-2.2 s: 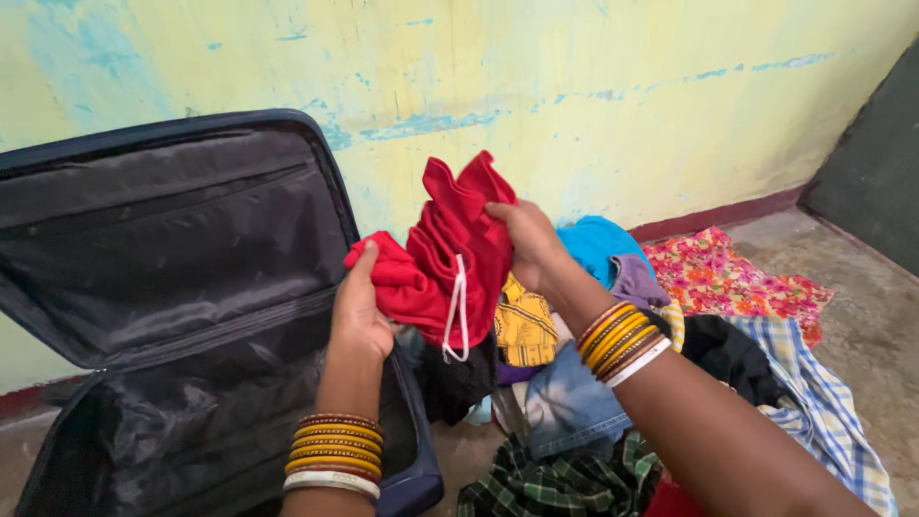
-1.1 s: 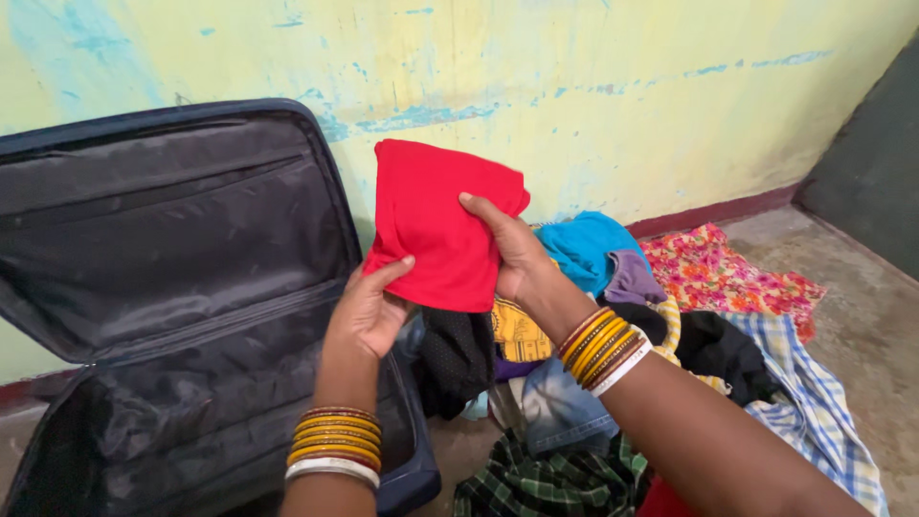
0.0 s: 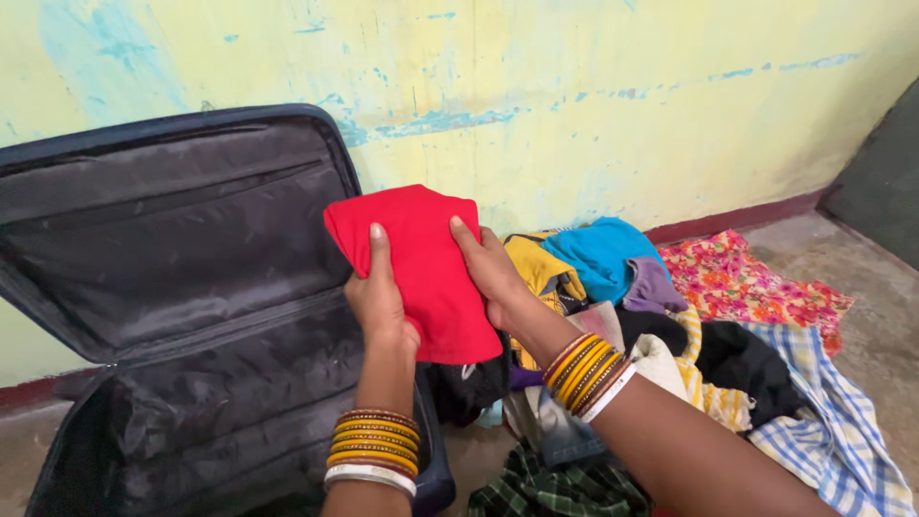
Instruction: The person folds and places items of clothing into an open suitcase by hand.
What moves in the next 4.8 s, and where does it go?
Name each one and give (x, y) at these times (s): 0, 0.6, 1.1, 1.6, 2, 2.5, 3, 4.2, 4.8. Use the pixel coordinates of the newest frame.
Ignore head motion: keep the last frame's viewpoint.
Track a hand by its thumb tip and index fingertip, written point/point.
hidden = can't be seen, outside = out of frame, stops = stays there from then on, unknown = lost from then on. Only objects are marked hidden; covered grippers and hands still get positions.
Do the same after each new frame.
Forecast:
red drawstring garment: (422, 267) (371, 255) (327, 304) (342, 361) (361, 359) (364, 350) (362, 355) (381, 370) (381, 370)
black polka-dot garment: (468, 388) (468, 388) (468, 388) (468, 388) (468, 388) (468, 388) (468, 388) (467, 293) (506, 347)
left hand: (377, 224)/(386, 224) (371, 273)/(367, 255) (312, 328)/(315, 321) (324, 381)/(320, 380) (356, 390)/(343, 380) (348, 400)/(330, 374) (362, 425)/(355, 396) (481, 318)/(441, 294) (452, 296)/(445, 280)
right hand: (452, 217)/(448, 226) (406, 260)/(407, 239) (352, 313)/(357, 293) (359, 365)/(365, 347) (375, 364)/(386, 353) (364, 400)/(364, 362) (373, 398)/(367, 367) (463, 245)/(462, 246) (487, 302)/(495, 225)

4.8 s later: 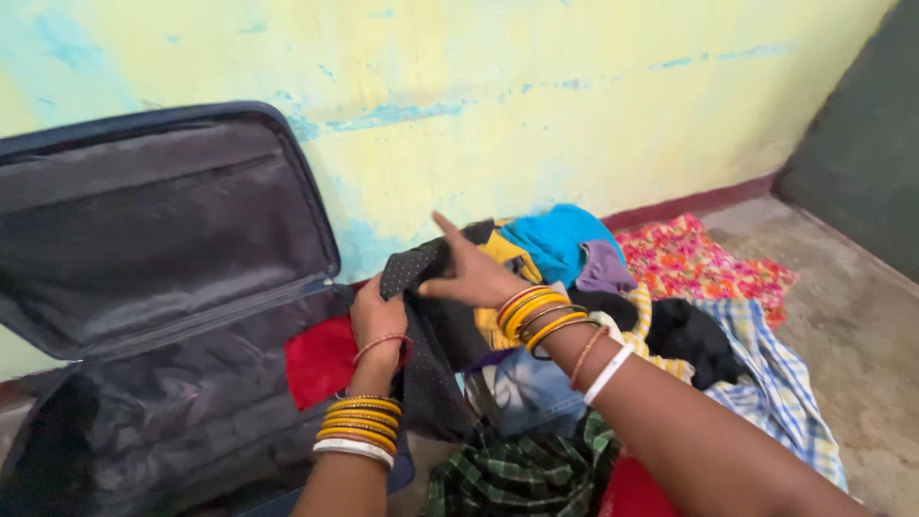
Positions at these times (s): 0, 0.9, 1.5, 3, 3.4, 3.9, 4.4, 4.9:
black polka-dot garment: (434, 327) (414, 304) (448, 347) (434, 304) (443, 327) (420, 317) (414, 313) (400, 308)
left hand: (396, 283)/(389, 267) (364, 270)/(354, 267) (407, 301)/(397, 292) (375, 245)/(373, 258) (410, 263)/(416, 254) (398, 254)/(401, 256) (389, 238)/(377, 225) (386, 255)/(377, 261)
right hand: (424, 286)/(432, 210) (425, 247)/(444, 205) (425, 227)/(428, 225) (470, 203)/(478, 203) (401, 246)/(398, 236) (415, 245)/(406, 240) (414, 239)/(408, 230) (418, 322)/(410, 259)

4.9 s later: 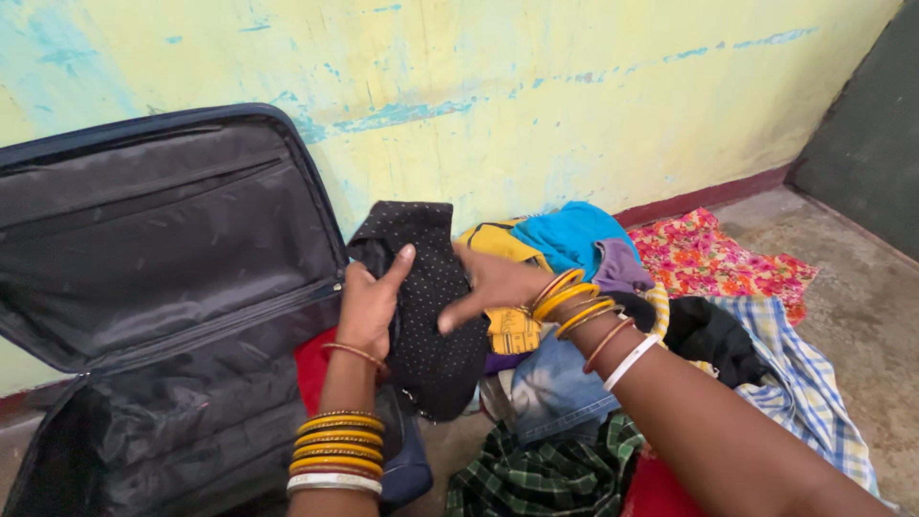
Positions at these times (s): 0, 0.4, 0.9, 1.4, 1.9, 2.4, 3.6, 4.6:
black polka-dot garment: (428, 309) (438, 298) (458, 326) (441, 275) (439, 299) (455, 323) (412, 285) (447, 262)
left hand: (410, 254)/(400, 260) (365, 236)/(370, 237) (430, 291)/(432, 275) (401, 276)/(402, 266) (386, 283)/(401, 244) (431, 288)/(420, 291) (366, 245)/(412, 243) (379, 249)/(381, 252)
right hand: (446, 322)/(434, 257) (452, 279)/(445, 270) (468, 271)/(448, 252) (464, 254)/(450, 249) (484, 254)/(465, 268) (457, 262)/(430, 264) (409, 253)/(425, 242) (476, 209)/(461, 210)

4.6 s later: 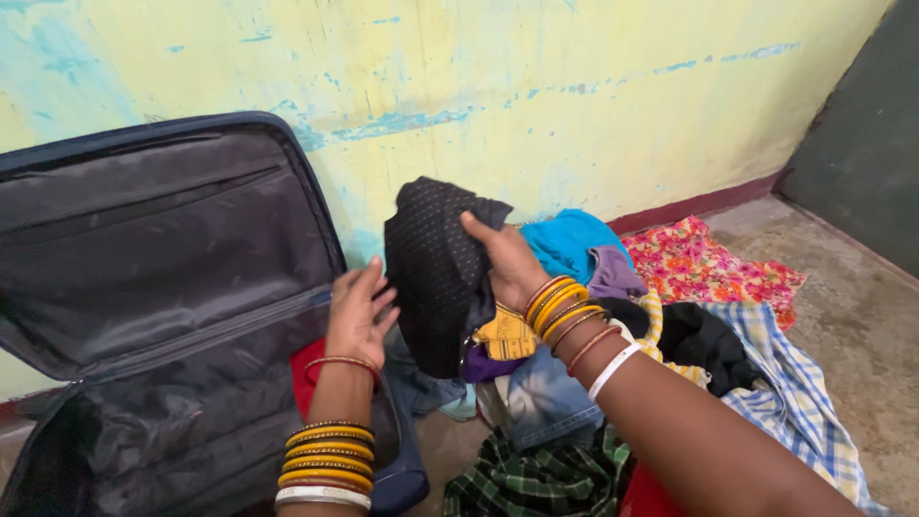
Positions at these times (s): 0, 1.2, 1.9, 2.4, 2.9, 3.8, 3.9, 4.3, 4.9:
black polka-dot garment: (438, 270) (376, 284) (414, 278) (391, 269) (402, 283) (436, 283) (438, 273) (436, 289) (402, 262)
left hand: (370, 257)/(373, 260) (344, 263)/(373, 244) (379, 254)/(373, 259) (335, 270)/(345, 264) (363, 259)/(370, 268) (379, 252)/(400, 263) (365, 248)/(378, 258) (418, 281)/(413, 266) (383, 270)/(381, 259)
right hand: (466, 218)/(452, 219) (393, 278)/(398, 246) (450, 234)/(446, 241) (439, 271)/(435, 238) (447, 236)/(430, 238) (435, 264)/(431, 241) (450, 248)/(446, 241) (454, 235)/(435, 246) (477, 234)/(451, 286)

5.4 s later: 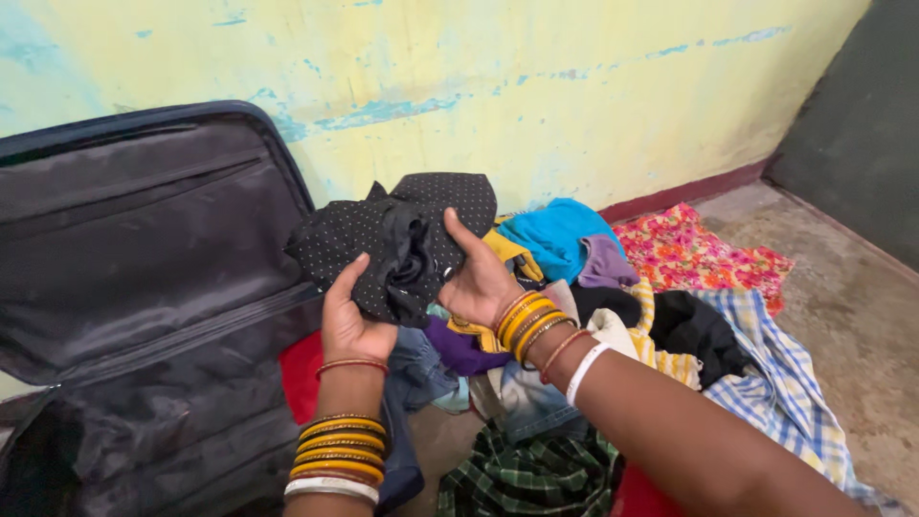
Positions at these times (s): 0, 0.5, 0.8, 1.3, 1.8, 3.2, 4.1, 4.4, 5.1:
black polka-dot garment: (399, 247) (403, 258) (382, 274) (370, 267) (398, 245) (410, 264) (445, 322) (428, 301) (372, 262)
left hand: (364, 259)/(369, 247) (386, 281)/(380, 265) (387, 279)/(379, 263) (370, 264)/(373, 254) (402, 254)/(393, 243) (399, 248)/(403, 239) (453, 285)/(433, 257) (423, 269)/(413, 251) (346, 245)/(339, 235)
right hand: (451, 213)/(408, 226) (449, 229)/(432, 221) (408, 300)/(383, 266) (412, 253)/(402, 246) (413, 277)/(414, 238) (407, 242)/(427, 217) (403, 248)/(423, 254) (400, 254)/(422, 220) (422, 245)/(416, 235)

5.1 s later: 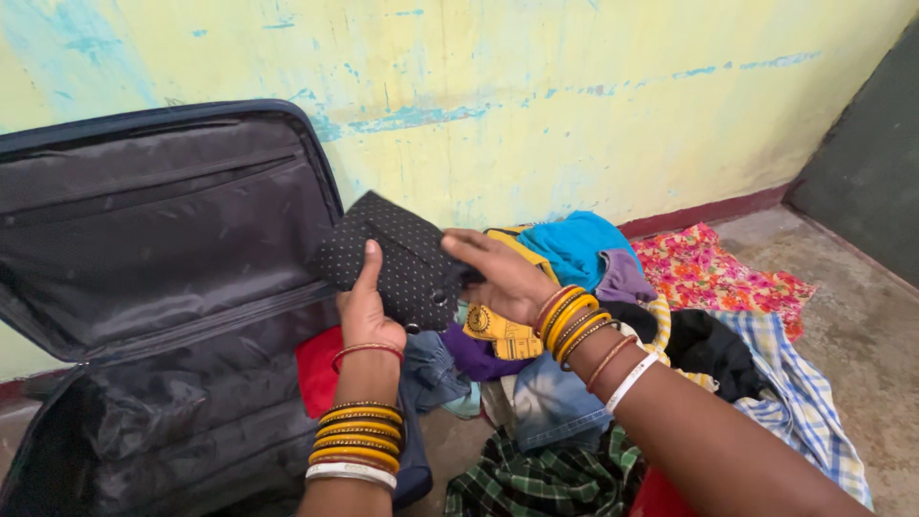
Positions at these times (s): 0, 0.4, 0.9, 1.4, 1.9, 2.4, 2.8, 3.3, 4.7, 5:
black polka-dot garment: (402, 263) (422, 273) (429, 247) (428, 259) (418, 286) (434, 275) (434, 276) (381, 274) (395, 267) (393, 295)
left hand: (379, 245)/(371, 236) (411, 247)/(411, 240) (420, 243)/(404, 259) (395, 237)/(402, 247) (385, 237)/(381, 243) (354, 247)/(384, 255) (417, 243)/(424, 250) (353, 246)/(364, 253) (369, 241)/(368, 248) (366, 250)/(372, 267)
right hand: (453, 249)/(444, 240) (430, 267)/(428, 261) (430, 262)/(433, 242) (432, 262)/(425, 251) (423, 254)/(427, 248) (456, 220)/(442, 238) (454, 226)/(435, 253) (397, 267)/(408, 260) (396, 261)/(417, 238) (383, 304)/(404, 229)

